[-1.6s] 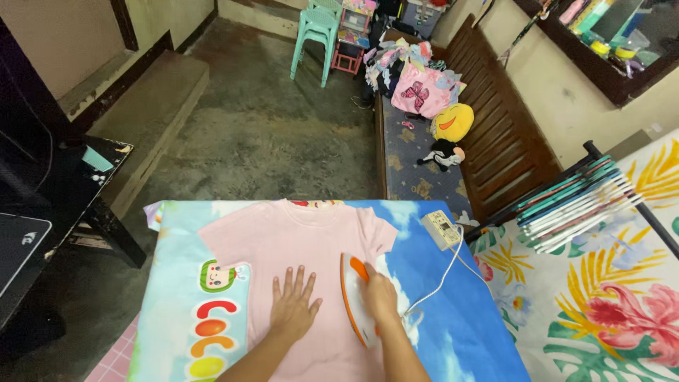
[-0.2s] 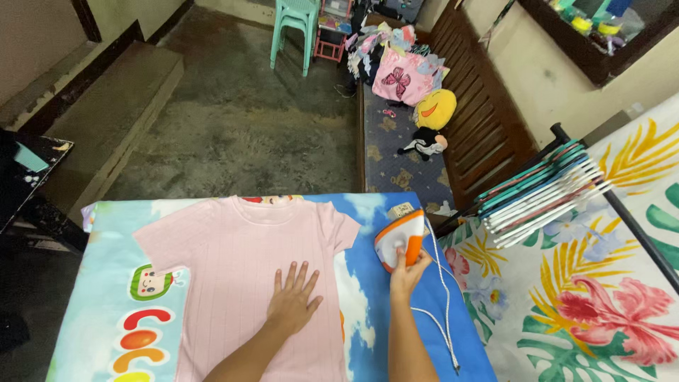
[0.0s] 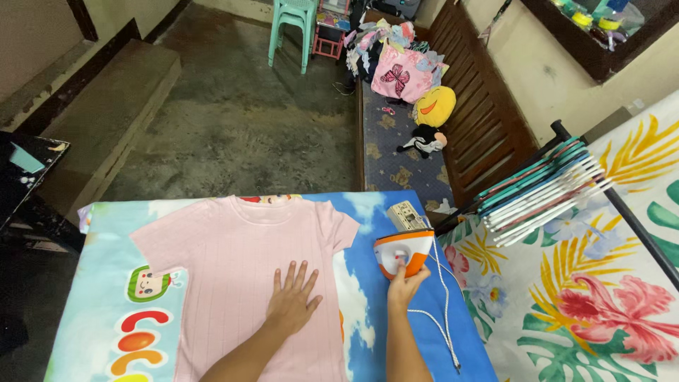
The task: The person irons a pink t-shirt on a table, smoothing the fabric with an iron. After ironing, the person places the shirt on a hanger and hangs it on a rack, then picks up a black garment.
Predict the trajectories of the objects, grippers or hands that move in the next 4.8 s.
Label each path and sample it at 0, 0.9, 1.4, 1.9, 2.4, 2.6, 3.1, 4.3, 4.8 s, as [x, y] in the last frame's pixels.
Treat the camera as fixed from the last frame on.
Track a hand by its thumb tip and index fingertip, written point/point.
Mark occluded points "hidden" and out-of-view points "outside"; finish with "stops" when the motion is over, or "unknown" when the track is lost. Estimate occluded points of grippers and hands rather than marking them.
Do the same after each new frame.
orange and white iron: [403, 253] [401, 251] [401, 251] [401, 251] [381, 228] [356, 242] [343, 228] [335, 232] [338, 251]
pink t-shirt: [260, 286] [259, 274] stops
left hand: [320, 298]/[315, 270] [318, 251]/[324, 232] [326, 241]/[328, 224] [329, 267]/[333, 257] [326, 273]/[325, 265] [321, 271]/[321, 267] [320, 272]/[319, 265] [313, 268]/[314, 257] [308, 265]/[311, 251]
right hand: [402, 259]/[417, 259] [348, 252]/[345, 244] [344, 264]/[343, 250] [385, 285]/[402, 284] [387, 230]/[394, 222] [358, 225]/[360, 216] [344, 209]/[350, 204] [338, 211]/[343, 208] [343, 231]/[350, 226]

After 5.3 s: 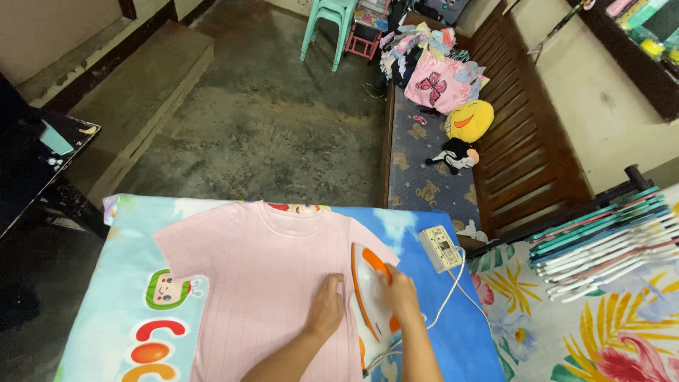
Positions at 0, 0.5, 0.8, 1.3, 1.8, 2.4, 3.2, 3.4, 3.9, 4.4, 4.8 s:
orange and white iron: [370, 289] [367, 263] [376, 280] [378, 309] [371, 283] [385, 287] [227, 281] [193, 265] [228, 275] [258, 279] [257, 232]
left hand: [334, 294]/[340, 280] [334, 295]/[341, 282] [338, 297]/[344, 287] [336, 291]/[336, 273] [337, 291]/[334, 263] [293, 284]/[285, 256] [149, 294]/[137, 266] [143, 298]/[121, 271] [151, 281]/[131, 256] [206, 256]/[203, 232] [224, 253]/[222, 229]
right hand: [378, 269]/[385, 262] [376, 243]/[382, 238] [383, 260]/[389, 253] [385, 284]/[391, 277] [380, 261]/[384, 257] [392, 267]/[397, 263] [226, 262]/[236, 253] [188, 244]/[200, 234] [222, 255]/[232, 249] [259, 256]/[272, 254] [258, 213]/[272, 212]

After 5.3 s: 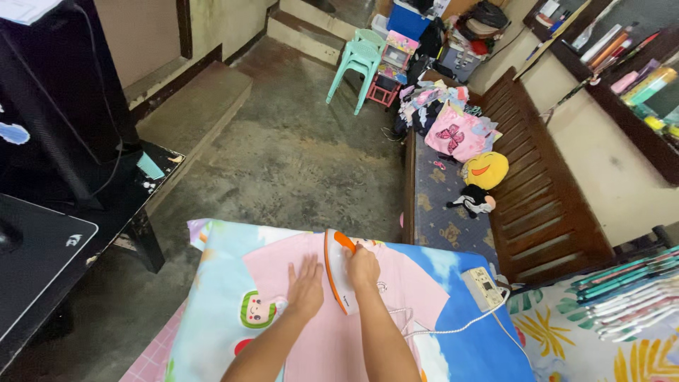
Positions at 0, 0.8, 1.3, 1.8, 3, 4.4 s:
orange and white iron: [339, 271] [377, 300] [381, 304] [387, 320] [354, 339] [360, 370]
left hand: [316, 283]/[317, 262] [329, 287]/[324, 262] [331, 288]/[325, 263] [334, 296]/[330, 270] [293, 373]/[290, 348] outside/[279, 359]
right hand: [346, 251]/[356, 253] [389, 282]/[395, 286] [391, 283]/[397, 286] [397, 301]/[404, 303] [360, 321]/[367, 315] [363, 349]/[369, 338]

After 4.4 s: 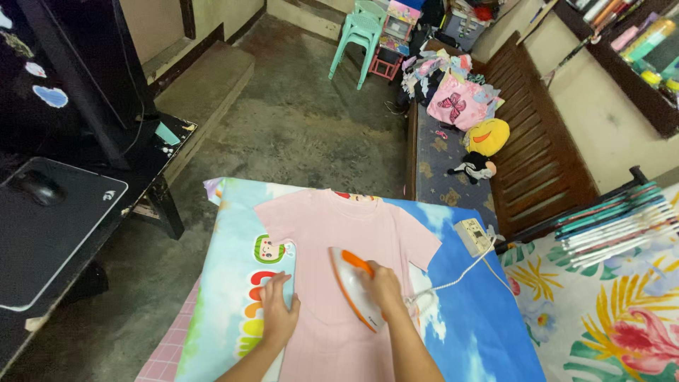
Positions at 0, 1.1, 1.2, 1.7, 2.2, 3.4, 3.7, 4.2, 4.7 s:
orange and white iron: [356, 286] [400, 280] [405, 289] [373, 260] [368, 295] [356, 340] [324, 354] outside outside
left hand: [295, 295]/[289, 275] [350, 250]/[352, 248] [348, 250]/[350, 246] [312, 257]/[311, 257] [300, 304]/[284, 286] outside outside outside [235, 381]/[228, 372]
right hand: [359, 269]/[364, 262] [404, 266]/[410, 265] [409, 273]/[415, 270] [374, 247]/[378, 242] [366, 282]/[367, 272] [357, 335]/[353, 320] [325, 349]/[328, 334] [315, 381]/[318, 363] outside

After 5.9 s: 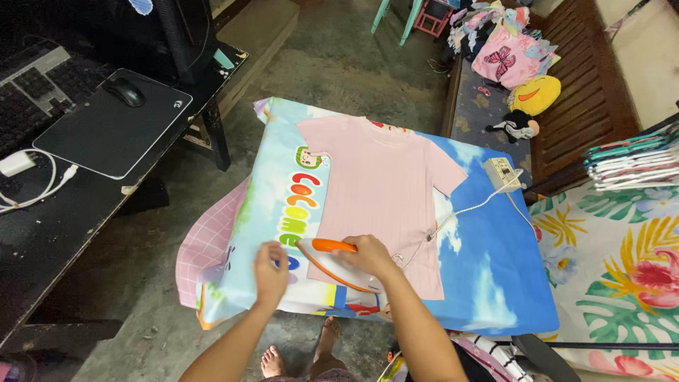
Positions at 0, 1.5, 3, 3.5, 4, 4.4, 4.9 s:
orange and white iron: [338, 263] [491, 244] [428, 221] [435, 253] [434, 247] [431, 239] [410, 259]
left hand: [285, 252]/[281, 246] [447, 310]/[454, 286] [397, 246]/[394, 223] [403, 236]/[398, 212] [397, 230]/[393, 208] [390, 231]/[387, 209] [348, 237]/[346, 215]
right hand: [339, 255]/[344, 250] [500, 233]/[506, 238] [438, 206]/[442, 195] [446, 240]/[448, 225] [443, 232]/[444, 219] [440, 226]/[441, 213] [416, 242]/[420, 233]

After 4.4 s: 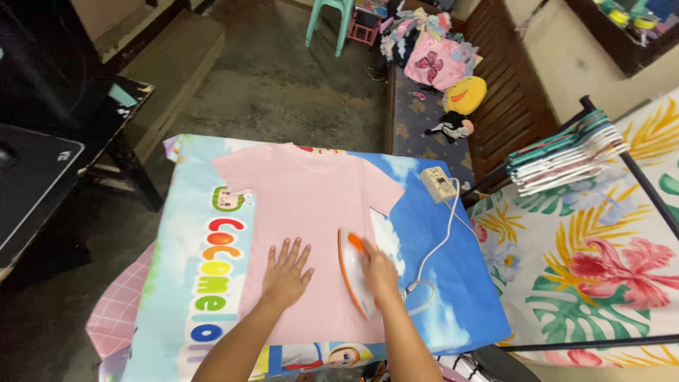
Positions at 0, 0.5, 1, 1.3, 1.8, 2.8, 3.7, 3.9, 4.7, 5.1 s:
orange and white iron: [356, 272] [331, 302] [272, 308] [292, 313] [360, 281] [449, 211] [447, 227] stops
white plastic hanger: hidden hidden hidden hidden hidden hidden [574, 182] [573, 182] [612, 196] [531, 172]
left hand: [312, 271]/[308, 245] [264, 287]/[261, 261] [197, 271]/[203, 259] [205, 257]/[212, 249] [307, 266]/[306, 249] [392, 266]/[388, 245] [420, 285]/[423, 268] [418, 287]/[422, 270] [413, 285]/[414, 272] [412, 264]/[413, 255]
right hand: [365, 257]/[365, 241] [337, 282]/[342, 269] [273, 300]/[275, 283] [296, 302]/[300, 289] [365, 264]/[373, 261] [442, 227]/[454, 224] [554, 206]/[550, 207] [555, 184]/[551, 188] [577, 201]/[573, 206] [485, 199]/[488, 194]

